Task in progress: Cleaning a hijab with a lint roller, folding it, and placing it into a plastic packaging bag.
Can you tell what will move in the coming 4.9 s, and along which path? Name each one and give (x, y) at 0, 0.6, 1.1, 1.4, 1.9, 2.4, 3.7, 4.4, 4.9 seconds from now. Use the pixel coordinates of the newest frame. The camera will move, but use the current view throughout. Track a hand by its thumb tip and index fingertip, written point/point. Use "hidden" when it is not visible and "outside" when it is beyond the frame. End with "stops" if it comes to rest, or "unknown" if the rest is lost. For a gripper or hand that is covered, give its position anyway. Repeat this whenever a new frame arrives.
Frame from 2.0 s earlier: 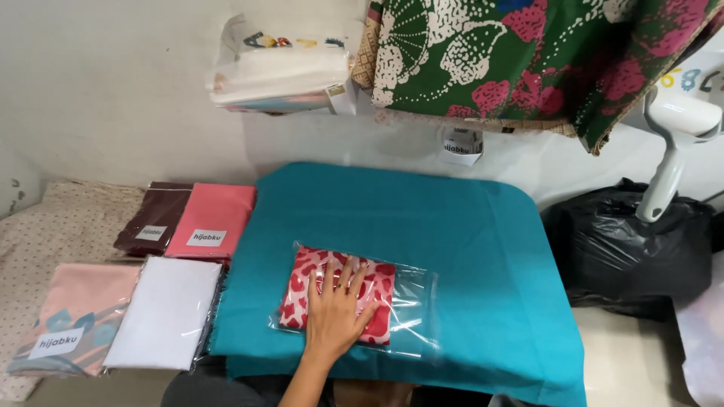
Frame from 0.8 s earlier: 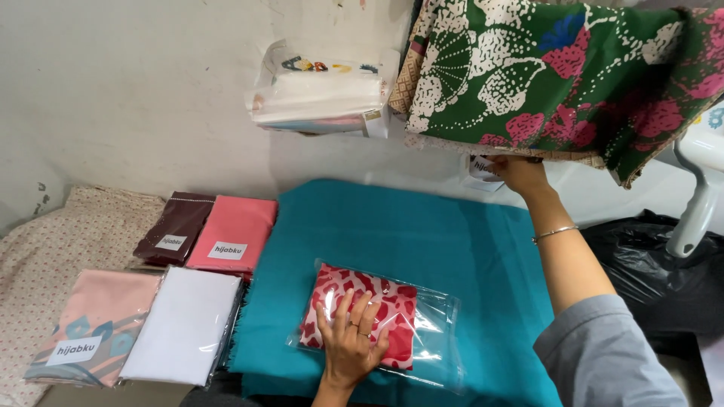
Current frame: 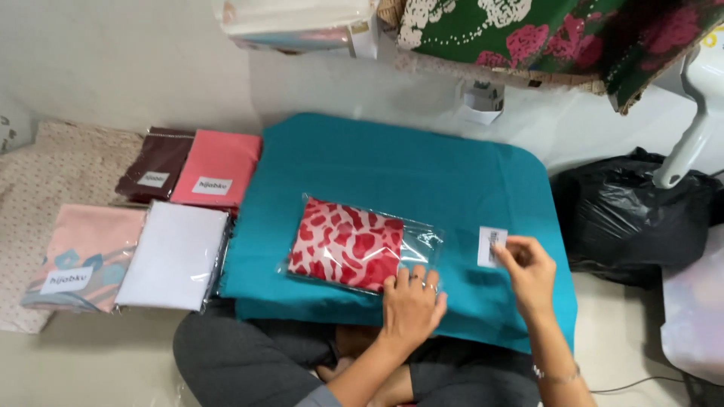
red and pink patterned hijab in clear plastic bag: (353, 246) (358, 259) (357, 270) (356, 269) stops
white hijabku label card: (492, 246) (430, 287) (408, 288) (404, 293) (388, 281) (374, 275) (341, 256) stops
left hand: (444, 294)/(431, 276) (431, 308)/(430, 314) (420, 341)/(424, 342) (420, 343)/(427, 334) (422, 348)/(430, 334) (425, 352)/(434, 331) (426, 354)/(430, 350) stops
right hand: (496, 247)/(504, 242) (435, 296)/(435, 284) (407, 295)/(418, 279) (410, 301)/(416, 280) (410, 308)/(406, 291) (392, 299)/(378, 286) (361, 286)/(345, 268) (361, 286)/(338, 267) (357, 284)/(338, 258)

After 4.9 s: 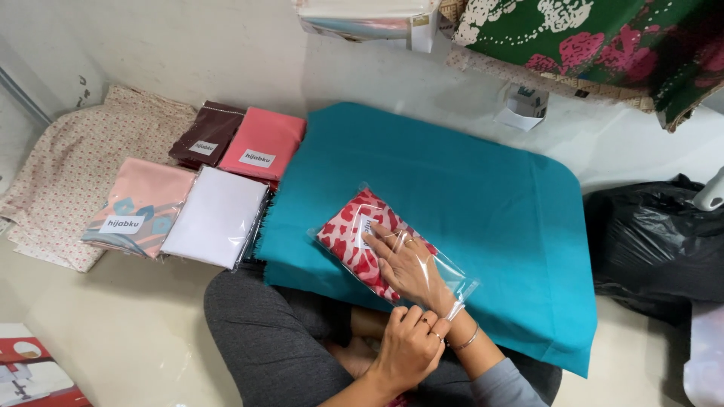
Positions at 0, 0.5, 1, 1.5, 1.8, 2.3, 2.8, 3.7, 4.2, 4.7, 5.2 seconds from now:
red and pink patterned hijab in clear plastic bag: (377, 245) (377, 244) (377, 243) (377, 243) (377, 244) (376, 245) (376, 244) (383, 251) (395, 238) (429, 222) (422, 224)
white hijabku label card: (368, 231) (368, 228) (369, 222) (366, 220) (365, 221) (365, 223) (365, 222) (366, 213) (366, 209) (402, 246) (398, 248)
left hand: (435, 333)/(441, 327) (434, 331)/(439, 327) (434, 333)/(440, 327) (435, 332)/(445, 321) (432, 334)/(437, 329) (433, 336)/(439, 327) (432, 319)/(428, 305) (407, 258)/(401, 223) (444, 246)/(441, 224) (435, 203)/(421, 185) (409, 174)/(404, 165)
right hand: (379, 259)/(365, 233) (376, 257)/(366, 230) (377, 258)/(368, 229) (378, 258)/(367, 241) (377, 259)/(364, 232) (379, 253)/(365, 257) (374, 265)/(360, 244) (429, 311)/(428, 280) (499, 308)/(511, 278) (482, 220)/(496, 199) (492, 211)/(502, 215)

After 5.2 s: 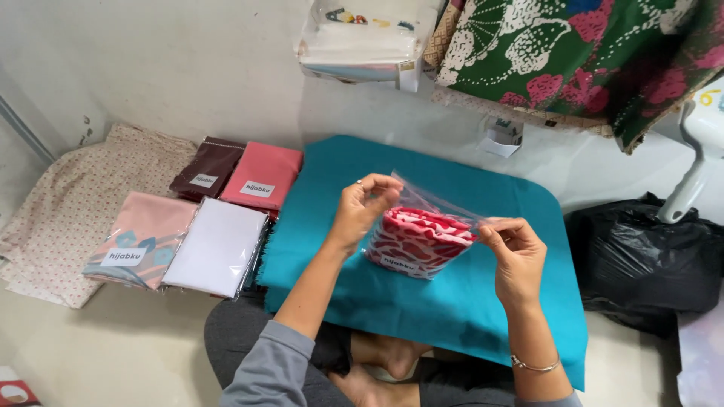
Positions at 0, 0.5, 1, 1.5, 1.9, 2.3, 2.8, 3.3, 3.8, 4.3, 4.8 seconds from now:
red and pink patterned hijab in clear plastic bag: (417, 240) (418, 241) (416, 244) (414, 249) (388, 258) (388, 263) (385, 256) (386, 260) (397, 265) (416, 249) (374, 239)
white hijabku label card: (397, 263) (397, 265) (396, 266) (397, 280) (385, 279) (384, 283) (384, 280) (380, 276) (393, 290) (398, 271) (351, 275)
left hand: (404, 194)/(399, 187) (388, 192)/(382, 177) (387, 206)/(401, 209) (404, 228)/(394, 217) (388, 217)/(365, 221) (392, 230)/(385, 202) (393, 237)/(391, 213) (378, 227)/(363, 205) (392, 231)/(393, 210) (386, 242)/(386, 222) (339, 232)/(342, 222)
right hand: (481, 226)/(490, 228) (479, 229)/(507, 206) (469, 232)/(466, 226) (445, 241)/(448, 237) (420, 225)/(428, 213) (410, 232)/(419, 212) (384, 249)/(395, 223) (395, 243)/(412, 222) (417, 240)/(437, 215) (436, 256)/(454, 234) (434, 247)/(424, 234)

